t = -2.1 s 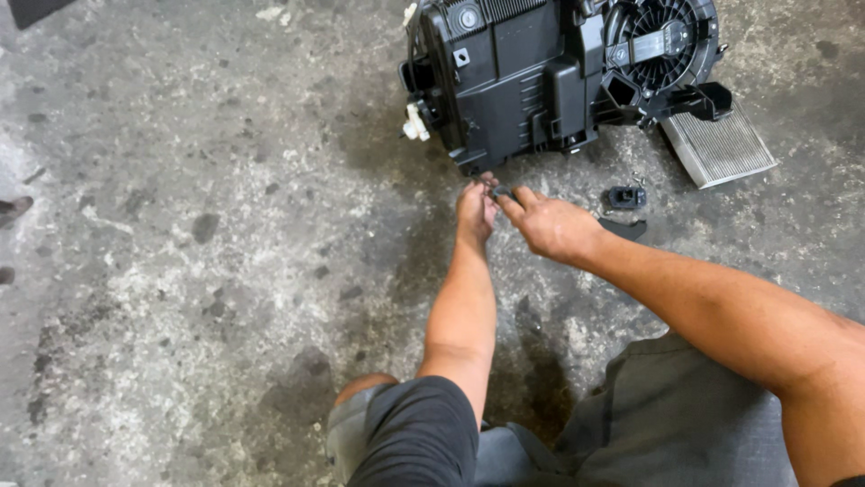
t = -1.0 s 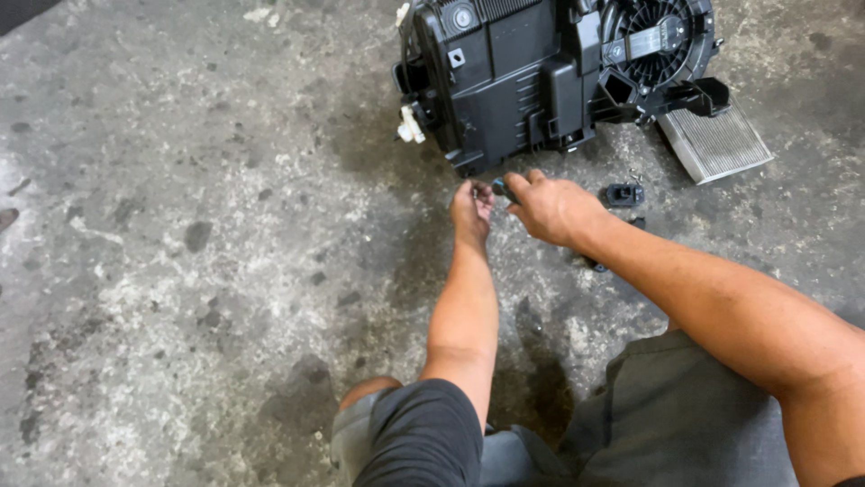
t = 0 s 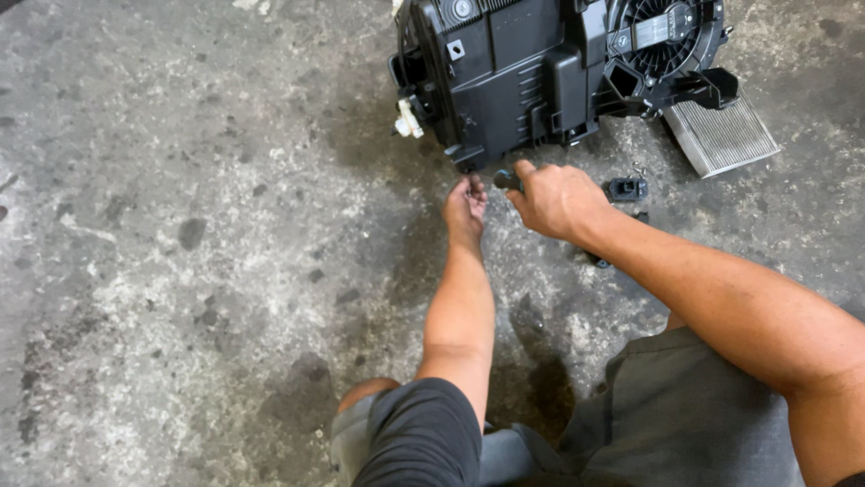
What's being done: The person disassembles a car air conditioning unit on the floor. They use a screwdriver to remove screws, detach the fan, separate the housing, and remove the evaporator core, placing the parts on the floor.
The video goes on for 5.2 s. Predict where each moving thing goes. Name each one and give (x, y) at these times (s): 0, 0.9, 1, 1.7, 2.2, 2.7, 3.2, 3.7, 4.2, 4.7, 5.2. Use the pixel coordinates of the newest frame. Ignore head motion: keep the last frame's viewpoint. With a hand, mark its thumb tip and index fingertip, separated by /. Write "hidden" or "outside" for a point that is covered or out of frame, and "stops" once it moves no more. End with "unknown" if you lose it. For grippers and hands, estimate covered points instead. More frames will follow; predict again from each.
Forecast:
right hand: (512, 195)/(527, 175) (506, 162)/(536, 181) (510, 205)/(510, 182) (504, 185)/(517, 143) (502, 194)/(484, 173) (512, 194)/(527, 152) (518, 207)/(486, 176) (512, 194)/(510, 172) (514, 196)/(521, 156) (516, 196)/(490, 162) (533, 203)/(502, 180)

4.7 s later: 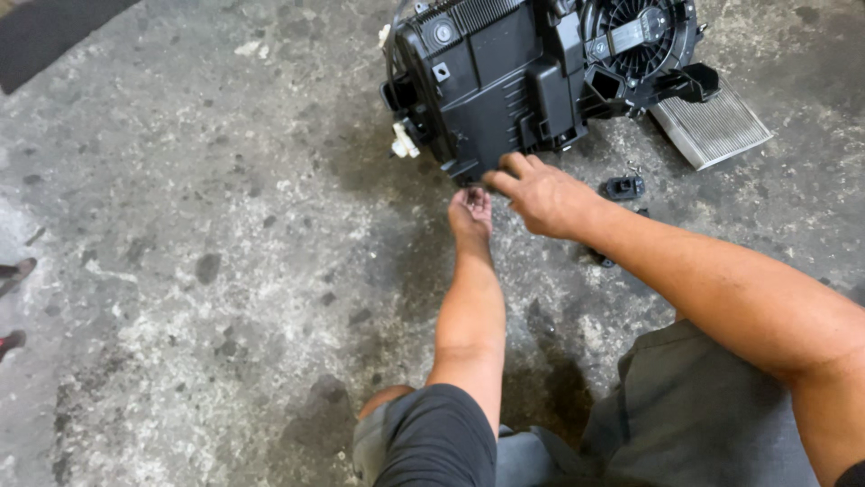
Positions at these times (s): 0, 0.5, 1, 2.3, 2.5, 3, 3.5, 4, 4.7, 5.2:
black and blue screwdriver: (487, 184) (493, 184) (496, 191) (499, 183) (498, 184) (542, 183) (696, 166) (706, 162) (672, 161) (655, 158)
left hand: (459, 179)/(466, 178) (460, 179)/(466, 178) (456, 178)/(464, 178) (456, 178)/(466, 176) (458, 178)/(467, 177) (486, 176)/(492, 180) (618, 191)/(620, 202) (548, 154)/(536, 162) (536, 149)/(521, 98) (515, 174)/(513, 129)
right hand: (511, 204)/(482, 173) (529, 209)/(496, 190) (508, 212)/(511, 180) (527, 209)/(511, 192) (535, 212)/(507, 195) (570, 196)/(544, 180) (724, 172)/(723, 144) (724, 168)/(729, 144) (682, 166)/(688, 146) (662, 162)/(667, 143)

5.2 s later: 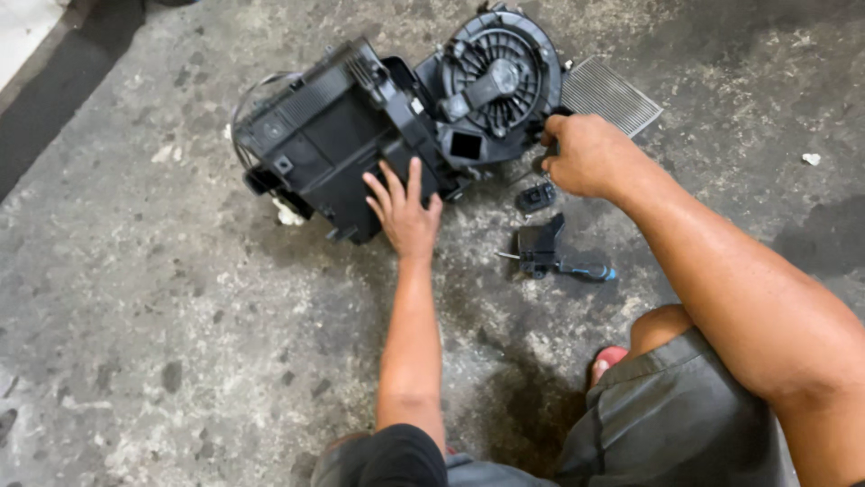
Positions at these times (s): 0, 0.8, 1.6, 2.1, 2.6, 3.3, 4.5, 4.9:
black and blue screwdriver: (541, 161) (520, 159) (522, 58) (498, 77) (499, 97) (687, 300) (637, 268) (637, 268)
black blower housing with evaporator tray: (412, 124) (409, 131) (421, 129) (428, 136) (415, 135) (437, 146) (441, 203) (441, 199)
black vent housing with foam seal: (273, 192) (274, 199) (272, 130) (292, 135) (278, 126) (328, 142) (329, 174) (324, 177)
left hand: (435, 198)/(416, 160) (418, 210)/(397, 171) (369, 119)/(346, 90) (389, 149)/(361, 112) (387, 117)/(354, 83) (426, 189)/(367, 135) (403, 249)/(371, 208) (417, 229)/(373, 202)
right hand: (546, 164)/(548, 143) (512, 170)/(514, 146) (502, 107)/(514, 73) (488, 121)/(496, 90) (488, 125)/(495, 93) (692, 336)/(716, 317) (427, 134)/(432, 106) (428, 128)/(433, 100)

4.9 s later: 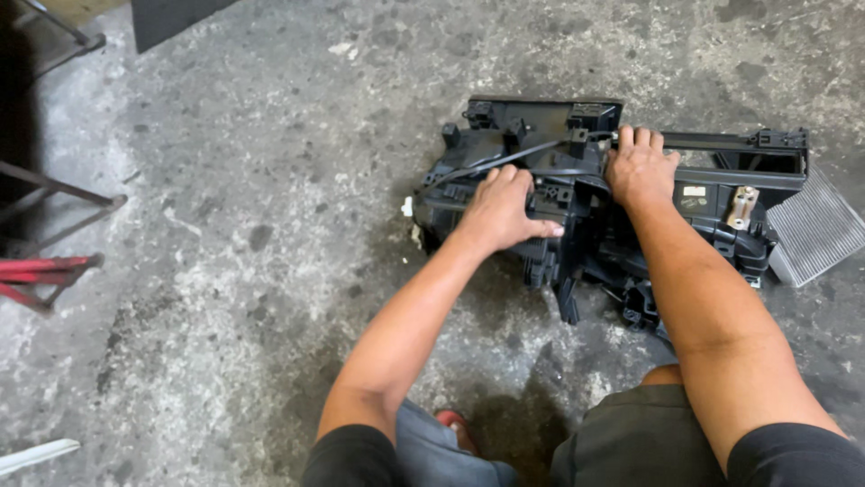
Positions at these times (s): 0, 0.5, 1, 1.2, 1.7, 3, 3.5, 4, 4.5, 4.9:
black blower housing with evaporator tray: (629, 223) (625, 221) (623, 221) (627, 221) (627, 221) (639, 216) (640, 215) (654, 224) (660, 218) (669, 214)
silver evaporator core: hidden hidden hidden hidden hidden hidden hidden (491, 220) (550, 226) hidden
left hand: (559, 236)/(527, 191) (563, 234)/(524, 192) (569, 238)/(520, 192) (568, 209)/(519, 192) (555, 203)/(513, 195) (516, 237)/(481, 198) (539, 254)/(514, 180) (559, 277)/(528, 210) (561, 250)/(532, 209) (548, 238)/(523, 210)
right hand: (604, 149)/(623, 126) (612, 142)/(621, 124) (613, 147)/(621, 126) (607, 114)/(624, 115) (561, 111)/(573, 127) (572, 103)/(583, 122) (570, 93)/(577, 110) (572, 86)/(585, 109) (723, 73)/(762, 68) (781, 138)/(777, 148)

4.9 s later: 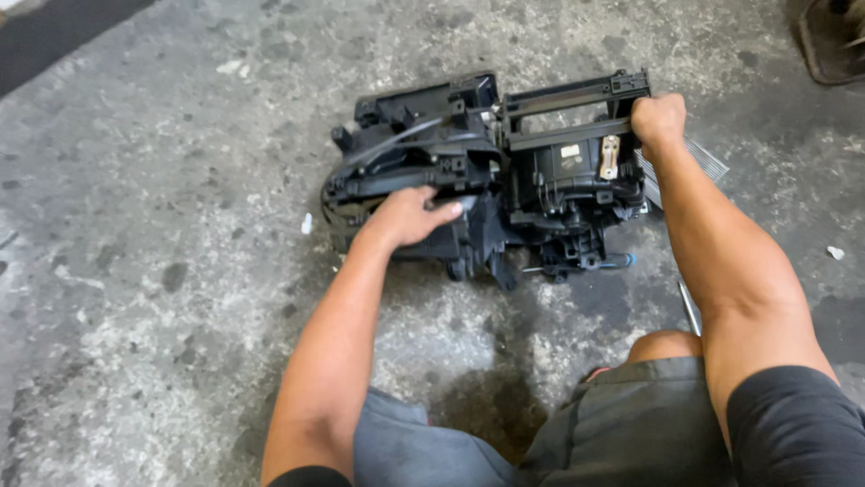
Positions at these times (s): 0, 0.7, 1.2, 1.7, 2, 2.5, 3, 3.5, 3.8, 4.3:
black blower housing with evaporator tray: (561, 176) (522, 128) (539, 135) (571, 150) (534, 123) (540, 166) (571, 173) (570, 199) (571, 222) (568, 210)
black vent housing with foam seal: (419, 138) (385, 190) (405, 230) (411, 243) (359, 190) (378, 184) (397, 199) (397, 273) (413, 306) (416, 309)
left hand: (460, 216)/(435, 196) (477, 331)/(454, 273) (420, 129)/(373, 105) (441, 142)/(394, 133) (415, 142)/(363, 132) (483, 188)/(463, 157) (475, 211)/(467, 185) (463, 326)/(461, 274) (446, 348)/(440, 270) (444, 334)/(446, 282)
right hand: (635, 94)/(635, 104) (595, 69)/(589, 65) (628, 109)/(630, 105) (670, 119)/(666, 122) (619, 146)/(624, 140) (540, 138)/(553, 95) (526, 170)/(541, 167) (527, 262)/(541, 235) (556, 317)/(549, 279) (442, 208)/(438, 178)

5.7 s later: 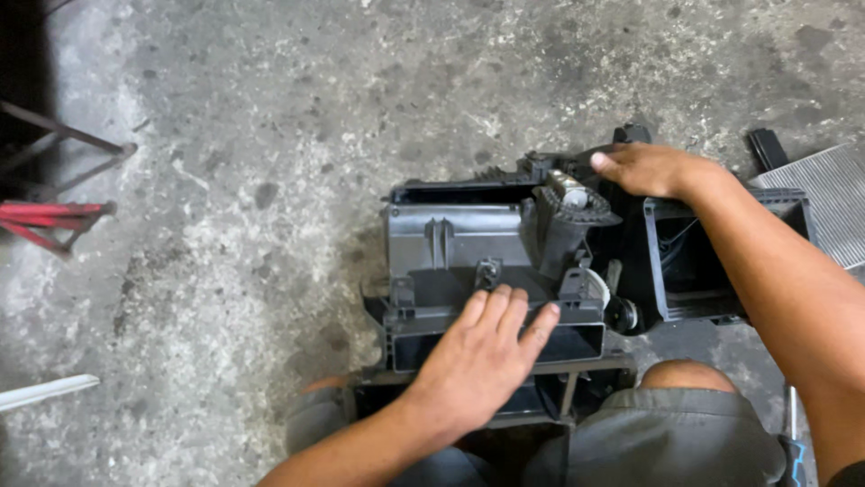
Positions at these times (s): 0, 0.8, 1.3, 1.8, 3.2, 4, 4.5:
black blower housing with evaporator tray: (696, 237) (682, 231) (677, 221) (671, 201) (712, 176) stops
black vent housing with foam seal: (489, 308) (469, 333) (346, 324) (190, 237) (66, 223) (183, 212) (286, 216)
silver evaporator core: hidden hidden (512, 238) (492, 189) stops
black and white control dial with cable: hidden hidden hidden (434, 288) hidden (501, 227) (588, 94)
left hand: (518, 352)/(549, 300) (467, 384)/(525, 292) (267, 409)/(292, 317) (101, 311)/(56, 220) (71, 296)/outside (141, 218)/(28, 162) (260, 216)/(265, 166)
right hand: (587, 155)/(598, 157) (590, 102)/(600, 111) (605, 77)/(617, 97) (607, 89)/(611, 99) (486, 281)/(462, 197) (519, 106)/(504, 126) (448, 155)/(444, 129)

